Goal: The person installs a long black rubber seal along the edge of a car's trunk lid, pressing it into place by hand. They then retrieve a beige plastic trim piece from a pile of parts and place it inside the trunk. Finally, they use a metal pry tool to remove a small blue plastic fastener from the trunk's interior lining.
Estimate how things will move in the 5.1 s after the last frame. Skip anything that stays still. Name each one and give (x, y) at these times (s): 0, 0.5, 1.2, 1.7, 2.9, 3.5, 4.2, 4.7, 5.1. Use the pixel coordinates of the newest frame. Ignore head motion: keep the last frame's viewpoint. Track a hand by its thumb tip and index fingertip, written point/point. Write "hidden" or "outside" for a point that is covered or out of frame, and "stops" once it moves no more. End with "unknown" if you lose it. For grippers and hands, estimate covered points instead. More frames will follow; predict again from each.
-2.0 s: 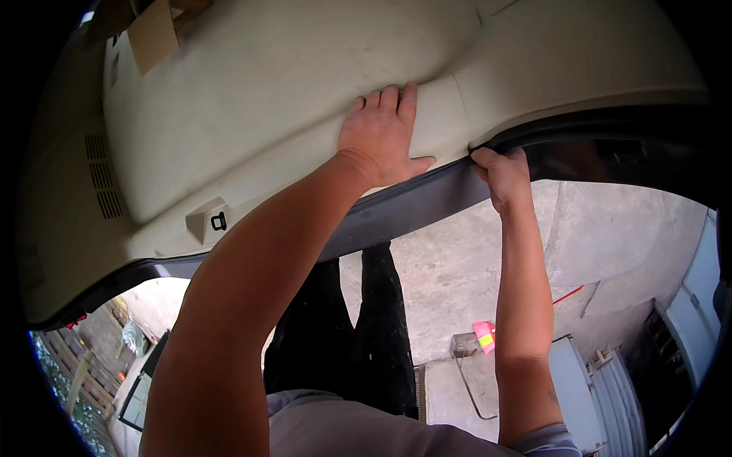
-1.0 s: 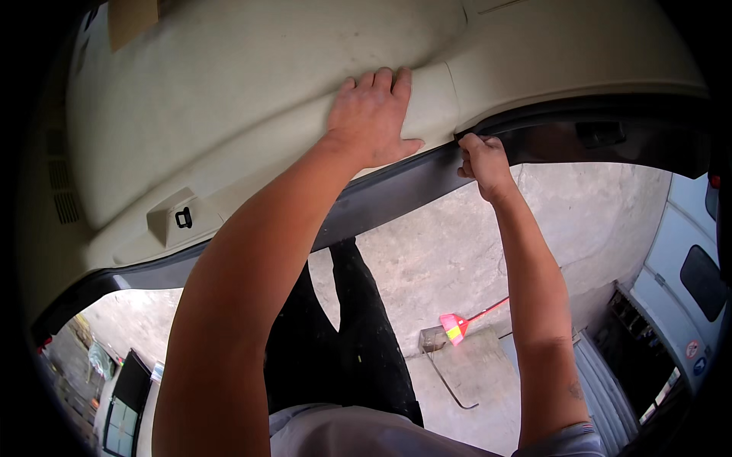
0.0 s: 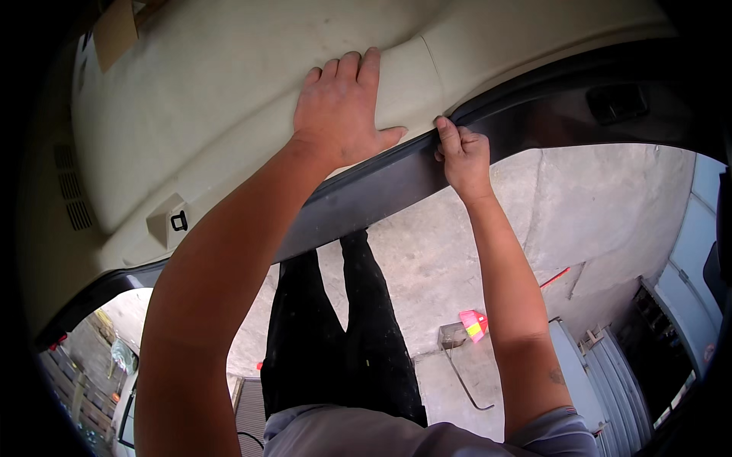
left hand: (389, 125)/(370, 51) (393, 122)/(371, 50) (318, 178)/(358, 205) (314, 175)/(348, 191) (346, 171)/(368, 184) (373, 172)/(387, 182) (388, 151)/(399, 167) (406, 145)/(414, 158) (406, 126)/(425, 151)
right hand: (439, 117)/(439, 149) (441, 123)/(447, 147) (440, 110)/(443, 134) (365, 157)/(382, 183) (360, 169)/(370, 189) (377, 155)/(392, 185) (400, 143)/(404, 161) (415, 124)/(428, 152) (415, 134)/(431, 160)

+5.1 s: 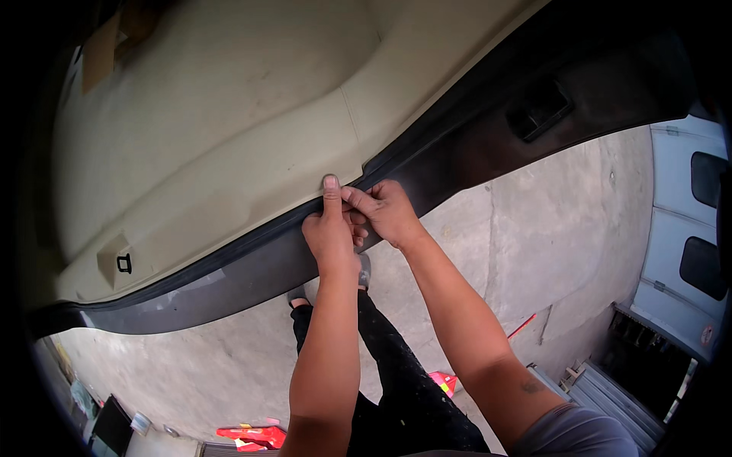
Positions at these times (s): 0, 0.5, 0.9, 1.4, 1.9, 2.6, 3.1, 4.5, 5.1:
left hand: (333, 182)/(355, 208) (347, 202)/(358, 215) (338, 230)/(321, 222) (258, 174)/(224, 138) (258, 145)/(238, 142) (78, 210)/(75, 208) (88, 239)/(91, 244) (101, 251)/(102, 251) (99, 251)/(101, 253)
right hand: (343, 190)/(360, 217) (354, 182)/(371, 206) (368, 188)/(369, 210) (281, 211)/(284, 195) (313, 165)/(296, 146) (334, 95)/(339, 81) (373, 94)/(384, 83) (229, 178)/(239, 181) (216, 178)/(226, 182)

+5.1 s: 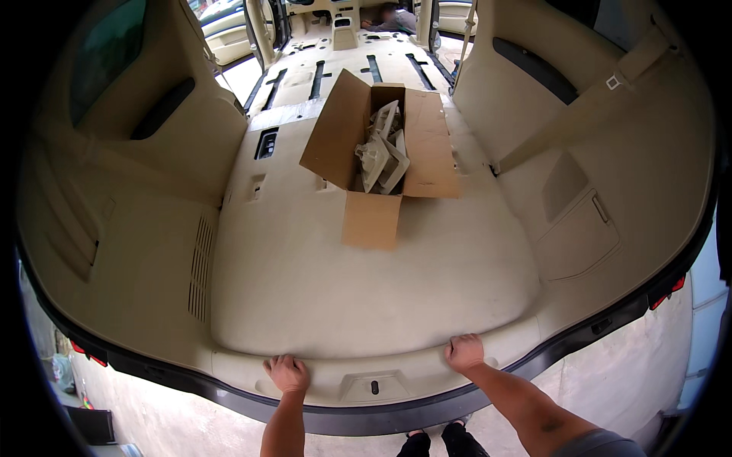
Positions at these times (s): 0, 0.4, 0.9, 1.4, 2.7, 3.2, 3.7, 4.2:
left hand: (295, 361)/(294, 362) (309, 362)/(303, 358) outside outside (588, 301)/(577, 304) (597, 221)/(591, 225) (654, 46)/(653, 48) (653, 52)/(654, 53)
right hand: (450, 345)/(454, 347) (448, 337)/(451, 334) (528, 456)/(529, 455) outside (631, 350)/(628, 350) (645, 249)/(645, 251) (642, 243)/(640, 246) (639, 164)/(638, 165)

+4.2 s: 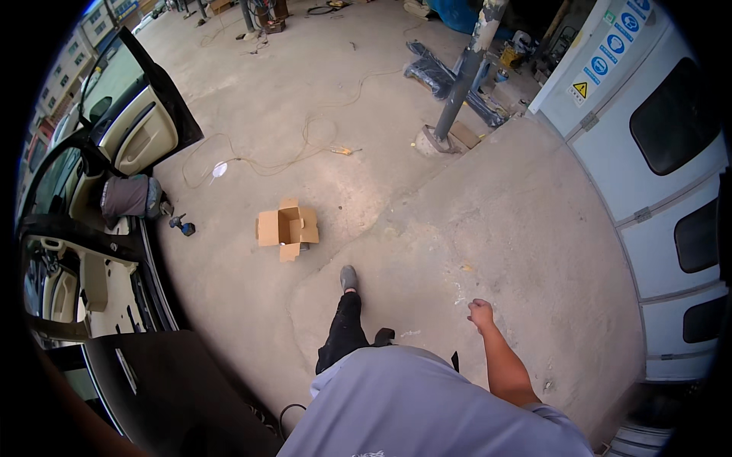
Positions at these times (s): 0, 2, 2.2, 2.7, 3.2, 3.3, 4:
left hand: outside outside outside (370, 8)/(370, 9) outside outside outside
right hand: (469, 307)/(468, 305) (433, 93)/(433, 96) (428, 72)/(428, 74) (404, 10)/(403, 15) (404, 2)/(404, 4) outside/(402, 1) outside

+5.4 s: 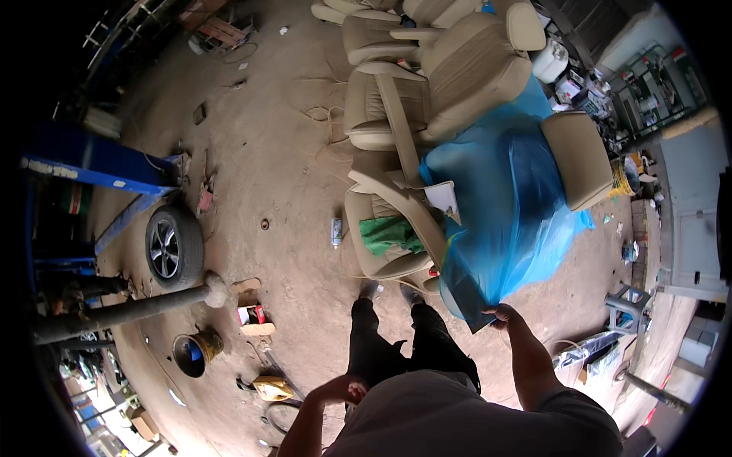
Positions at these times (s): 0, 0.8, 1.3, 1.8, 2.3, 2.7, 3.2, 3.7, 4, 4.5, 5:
long beige L-shaped plastic trim piece: (426, 226) (397, 251) (297, 225) (409, 196) (672, 209) (533, 430) (514, 419) outside outside outside outside
blue plastic seat cover: (509, 206) (496, 230) (557, 285) (557, 285) (557, 285) (557, 285) (557, 285) (552, 271) (559, 279) (559, 279) hidden
left hand: (364, 393)/(368, 390) (401, 258)/(409, 264) (334, 235)/(324, 236) (394, 287)/(384, 270) (572, 311)/(570, 291) (509, 398)/(513, 400) (476, 364)/(505, 349) (473, 310)/(471, 304) (481, 357)/(510, 340) (518, 442)/(532, 442) (552, 441)/(547, 436)
right hand: (480, 310)/(481, 306) (472, 320)/(467, 324) (472, 344)/(479, 340) (404, 414)/(410, 407) (440, 436)/(440, 433) (506, 450)/(509, 431) (499, 436)/(501, 427) (501, 441)/(500, 439) (499, 452)/(502, 451) outside outside

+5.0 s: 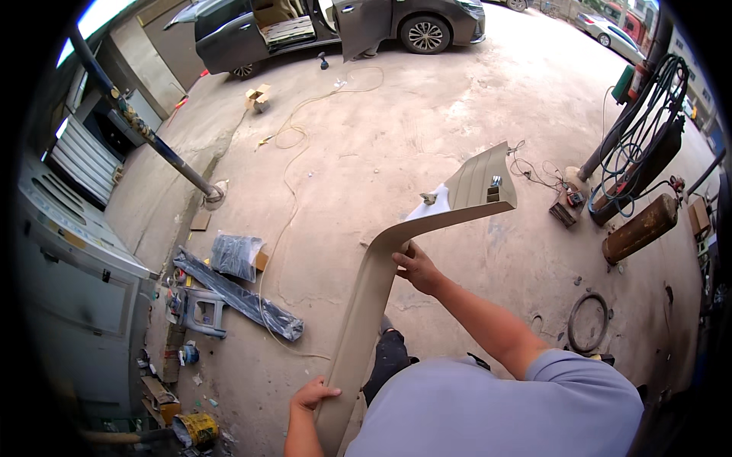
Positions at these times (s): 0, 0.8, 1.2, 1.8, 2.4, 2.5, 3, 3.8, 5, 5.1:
long beige L-shaped plastic trim piece: (371, 291) (344, 175) (292, 147) (262, 139) (225, 129) (219, 133) (206, 122) (186, 90) (173, 68) (172, 68)
left hand: (337, 390)/(342, 381) (298, 229)/(290, 231) (269, 205)/(265, 211) (232, 177)/(231, 185) (200, 158)/(200, 167) (197, 157)/(197, 166) (191, 137)/(192, 144) (184, 94)/(186, 94) (174, 69)/(177, 68) (174, 69)/(177, 68)
right hand: (394, 255)/(392, 242) (361, 153)/(360, 154) (296, 115)/(296, 125) (270, 116)/(272, 121) (230, 121)/(238, 125) (226, 121)/(233, 125) (220, 107)/(220, 107) (214, 88)/(214, 87) (186, 66)/(188, 67) (187, 67)/(189, 68)

